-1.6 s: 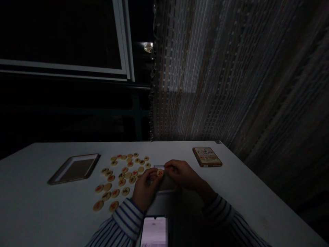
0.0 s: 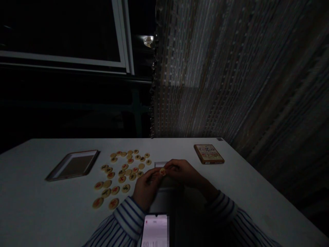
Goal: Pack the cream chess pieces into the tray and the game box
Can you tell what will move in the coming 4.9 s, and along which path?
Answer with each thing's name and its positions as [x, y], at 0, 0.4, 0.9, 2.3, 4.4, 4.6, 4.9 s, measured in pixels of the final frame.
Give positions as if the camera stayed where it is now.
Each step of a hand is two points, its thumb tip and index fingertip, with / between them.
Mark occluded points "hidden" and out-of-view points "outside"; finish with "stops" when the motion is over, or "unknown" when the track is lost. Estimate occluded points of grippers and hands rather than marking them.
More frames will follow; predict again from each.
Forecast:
left hand: [163, 174]/[164, 170] [163, 174]/[164, 169] [162, 174]/[163, 170] [156, 172]/[158, 170] [155, 179]/[158, 174] stops
right hand: [165, 172]/[164, 170] [165, 172]/[164, 171] [165, 172]/[163, 170] [169, 171]/[166, 168] [175, 183]/[176, 184] unknown

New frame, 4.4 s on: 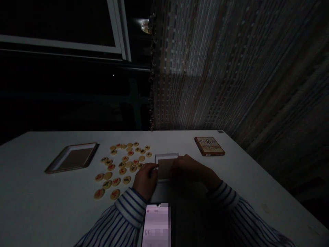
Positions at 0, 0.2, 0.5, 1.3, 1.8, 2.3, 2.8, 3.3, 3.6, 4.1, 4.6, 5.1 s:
left hand: [155, 170]/[159, 166] [155, 170]/[159, 166] [155, 170]/[159, 166] [155, 170]/[158, 166] [155, 170]/[158, 166] [155, 171]/[158, 166] [154, 170]/[158, 166] [155, 168]/[157, 165] [152, 164]/[153, 161] [139, 160]/[137, 156] [107, 170]/[107, 168] [109, 189]/[111, 182]

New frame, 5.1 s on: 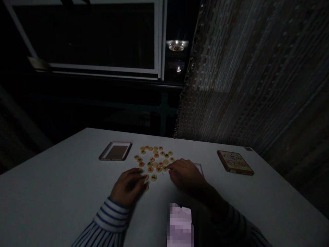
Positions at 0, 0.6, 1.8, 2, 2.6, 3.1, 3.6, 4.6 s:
cream round chess piece with red character: [146, 187] [146, 187] [146, 187] [145, 188] [145, 184] [148, 183] [155, 179] [181, 162]
left hand: [143, 182]/[143, 177] [144, 192]/[143, 182] [144, 191]/[144, 183] [144, 191]/[145, 184] [145, 187]/[145, 178] [148, 186]/[148, 178] [155, 182]/[155, 175] [182, 165]/[181, 161]
right hand: [171, 172]/[168, 169] [164, 184]/[161, 184] [164, 186]/[161, 185] [164, 186]/[162, 187] [165, 186]/[162, 186] [169, 178]/[166, 175] [182, 167]/[178, 163] [194, 159]/[190, 155]

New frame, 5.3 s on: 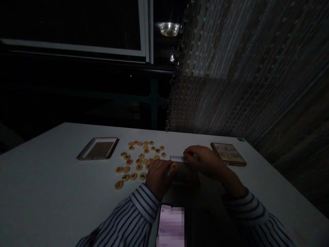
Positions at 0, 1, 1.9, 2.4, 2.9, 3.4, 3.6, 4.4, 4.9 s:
cream round chess piece with red character: [174, 167] [175, 169] [176, 167] [176, 168] [176, 168] [175, 168] [175, 168] [176, 168] [182, 171]
right hand: [187, 155]/[184, 157] [179, 167]/[178, 168] [181, 166]/[177, 166] [181, 170]/[178, 169] [181, 172]/[178, 168] [181, 171]/[177, 167] [179, 171]/[175, 167] [176, 170]/[177, 168] [183, 173]/[183, 172]

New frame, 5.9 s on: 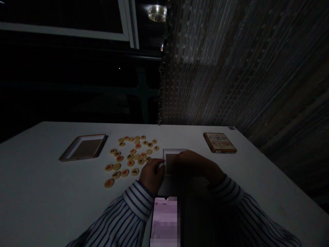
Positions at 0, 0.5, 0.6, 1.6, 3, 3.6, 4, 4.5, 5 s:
left hand: [162, 166]/[165, 162] [162, 166]/[164, 161] [162, 166]/[164, 161] [162, 166]/[164, 162] [161, 164]/[163, 160] [146, 153]/[144, 147] [144, 154]/[143, 149] [144, 154]/[144, 150] [144, 153]/[145, 151]

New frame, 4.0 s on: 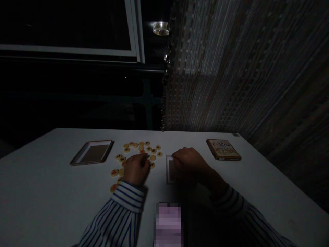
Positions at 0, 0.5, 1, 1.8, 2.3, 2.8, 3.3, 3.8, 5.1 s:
cream round chess piece with red character: hidden hidden [147, 159] [148, 156] [150, 154] [156, 158] [160, 162] [163, 165] [168, 168]
left hand: [148, 160]/[147, 155] [148, 160]/[148, 156] [148, 159]/[149, 157] [150, 156]/[148, 150] [152, 156]/[150, 150] [157, 160]/[155, 153] [161, 164]/[159, 157] [164, 167]/[163, 160] [168, 170]/[165, 162]
right hand: [176, 160]/[173, 159] [175, 161]/[172, 159] [176, 162]/[172, 160] [175, 162]/[172, 160] [175, 163]/[172, 161] [176, 162]/[173, 160] [177, 161]/[173, 159] [175, 162]/[174, 163] [171, 167]/[168, 167]

